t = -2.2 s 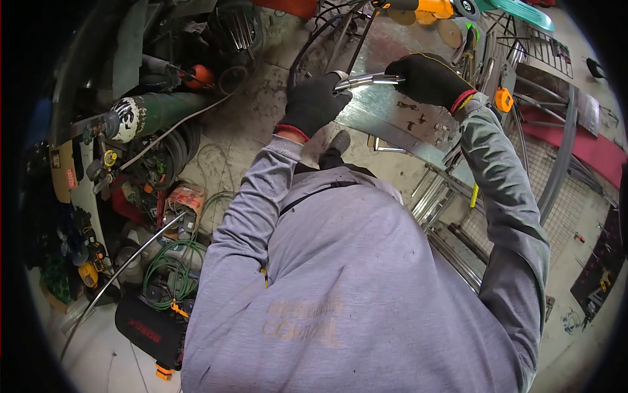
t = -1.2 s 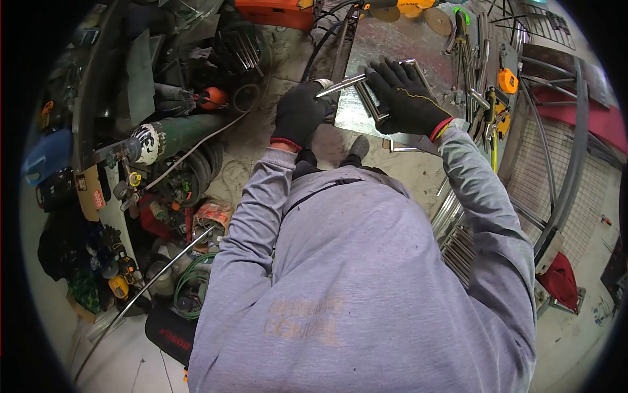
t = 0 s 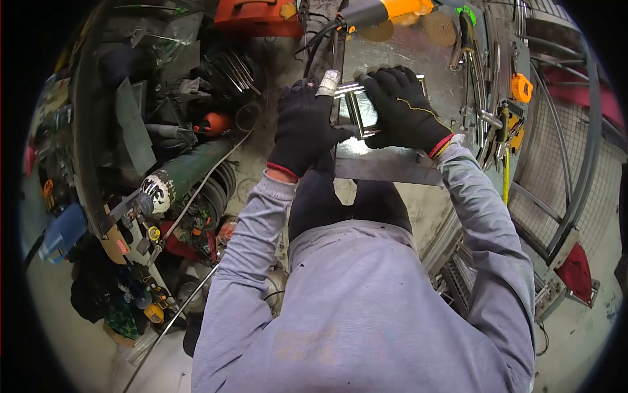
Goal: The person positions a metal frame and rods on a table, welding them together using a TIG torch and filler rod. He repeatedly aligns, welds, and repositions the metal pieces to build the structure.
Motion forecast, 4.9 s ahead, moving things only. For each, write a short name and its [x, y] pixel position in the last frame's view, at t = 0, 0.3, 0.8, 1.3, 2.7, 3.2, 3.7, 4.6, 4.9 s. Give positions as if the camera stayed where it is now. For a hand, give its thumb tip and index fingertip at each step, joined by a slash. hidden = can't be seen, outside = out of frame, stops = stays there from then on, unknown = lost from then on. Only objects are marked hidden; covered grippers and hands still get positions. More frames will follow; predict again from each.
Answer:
TIG welding torch with pink nozzle: hidden hidden hidden hidden hidden [341, 118] [262, 153] [322, 129] [330, 123]
left hand: [353, 131]/[332, 79] [360, 141]/[331, 80] [362, 139]/[331, 81] [327, 122]/[282, 89] [354, 118]/[352, 118] [345, 124]/[340, 121] [280, 176]/[278, 177] [330, 161]/[324, 157] [333, 158]/[332, 160]

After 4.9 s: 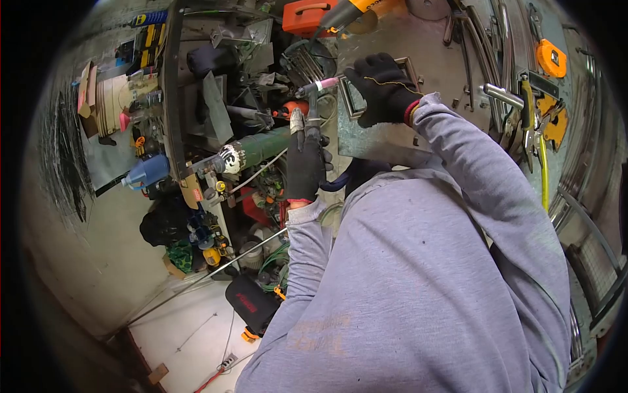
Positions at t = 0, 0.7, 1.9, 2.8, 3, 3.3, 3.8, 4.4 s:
left hand: [314, 133]/[320, 136] [315, 127]/[317, 128] [318, 126]/[318, 128] [311, 126]/[313, 124] [312, 126]/[313, 125] [311, 127]/[309, 119] [311, 127]/[303, 115] [313, 126]/[298, 111]
right hand: [365, 113]/[349, 71] [366, 114]/[350, 70] [366, 112]/[350, 70] [367, 112]/[350, 71] [366, 113]/[349, 70] [364, 119]/[356, 83] [365, 114]/[349, 70] [366, 113]/[350, 70]

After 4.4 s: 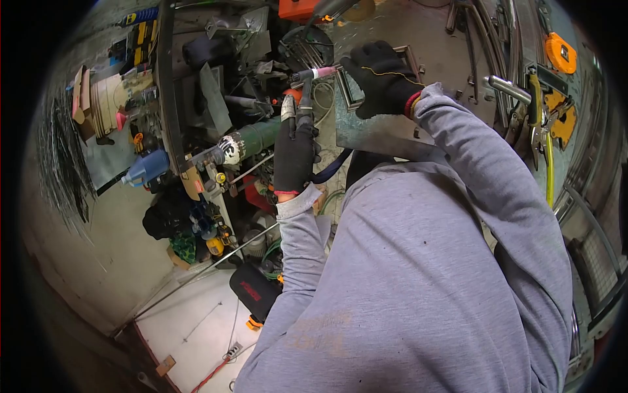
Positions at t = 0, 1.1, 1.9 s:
rectangular steel tube frame with protruding rod: [368, 75] [366, 75] [355, 81]
TIG welding torch with pink nozzle: [307, 91] [295, 98] [288, 129]
left hand: [308, 119]/[293, 104] [301, 128]/[303, 126] [311, 144]/[314, 147]

